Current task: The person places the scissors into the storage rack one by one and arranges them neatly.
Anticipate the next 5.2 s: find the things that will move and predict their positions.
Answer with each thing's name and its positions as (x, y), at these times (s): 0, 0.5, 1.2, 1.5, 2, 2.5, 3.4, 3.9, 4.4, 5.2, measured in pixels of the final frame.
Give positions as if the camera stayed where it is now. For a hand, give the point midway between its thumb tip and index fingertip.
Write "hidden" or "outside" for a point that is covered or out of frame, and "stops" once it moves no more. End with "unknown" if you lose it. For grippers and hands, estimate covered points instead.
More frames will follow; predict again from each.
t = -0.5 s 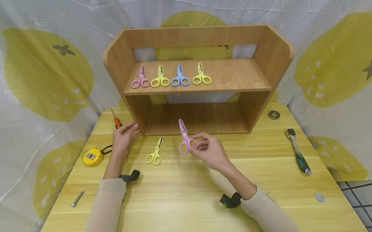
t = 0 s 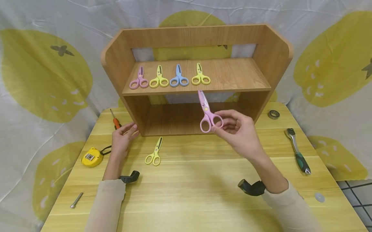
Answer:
pink scissors: (208, 114) (227, 79) (223, 72) (221, 73) stops
right hand: (210, 123) (228, 85) (222, 75) (221, 76) (221, 80) (226, 80) (190, 132) (168, 149) (160, 156) (152, 161)

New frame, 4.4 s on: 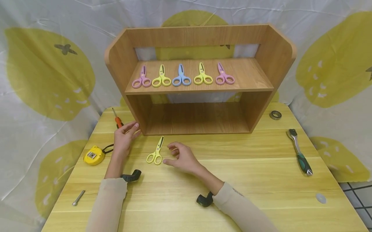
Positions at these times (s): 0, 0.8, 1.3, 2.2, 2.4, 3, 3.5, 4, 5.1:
yellow scissors: (157, 151) (157, 151) (158, 151) (164, 151) (166, 150) (184, 141) (215, 111) (246, 79) (246, 73)
right hand: (161, 155) (153, 159) (154, 160) (162, 155) (165, 154) (184, 147) (218, 119) (249, 86) (247, 74)

